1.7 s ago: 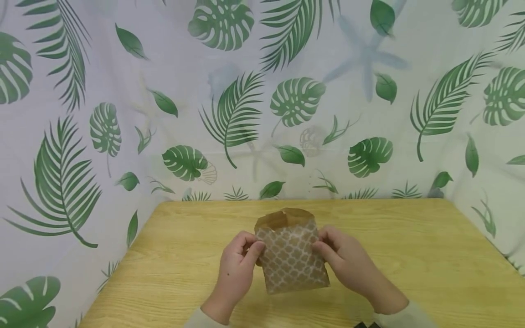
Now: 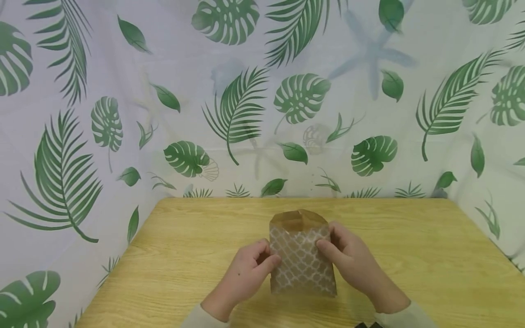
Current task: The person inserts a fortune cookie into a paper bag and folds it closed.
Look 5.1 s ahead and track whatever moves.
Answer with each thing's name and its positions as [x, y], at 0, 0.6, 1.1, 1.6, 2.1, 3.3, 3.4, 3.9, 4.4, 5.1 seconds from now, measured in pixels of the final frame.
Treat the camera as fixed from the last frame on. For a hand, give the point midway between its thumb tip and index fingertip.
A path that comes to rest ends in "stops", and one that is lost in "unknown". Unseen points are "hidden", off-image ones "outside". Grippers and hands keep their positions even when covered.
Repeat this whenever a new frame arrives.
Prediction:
patterned brown paper bag: [301, 255] [295, 269] [293, 270] [295, 270] [292, 280] [299, 289] [298, 288] [297, 286] [296, 287] [290, 282]
left hand: [284, 252] [280, 246] [277, 245] [280, 243] [282, 234] [279, 245] [280, 246] [286, 240] [294, 252] [289, 249]
right hand: [322, 235] [315, 244] [320, 241] [320, 241] [316, 236] [322, 240] [321, 241] [308, 240] [304, 253] [309, 246]

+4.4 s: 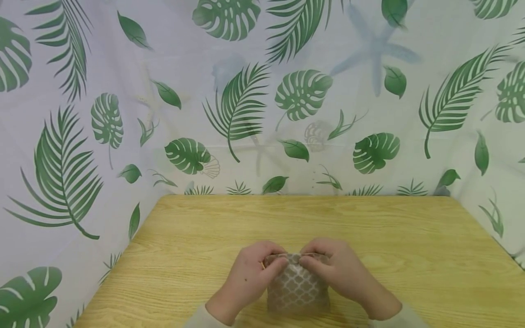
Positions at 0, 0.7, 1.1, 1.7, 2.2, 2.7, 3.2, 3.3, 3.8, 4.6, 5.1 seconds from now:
patterned brown paper bag: [297, 285] [291, 280] [297, 272] [295, 278] [296, 293] [296, 295] [297, 292] [297, 292] [298, 287] [291, 278] [300, 275]
left hand: [295, 250] [289, 247] [285, 242] [289, 246] [295, 256] [296, 258] [294, 255] [294, 255] [289, 250] [284, 242] [286, 241]
right hand: [304, 251] [310, 244] [317, 239] [312, 244] [303, 254] [302, 256] [304, 255] [305, 255] [306, 252] [318, 249] [325, 243]

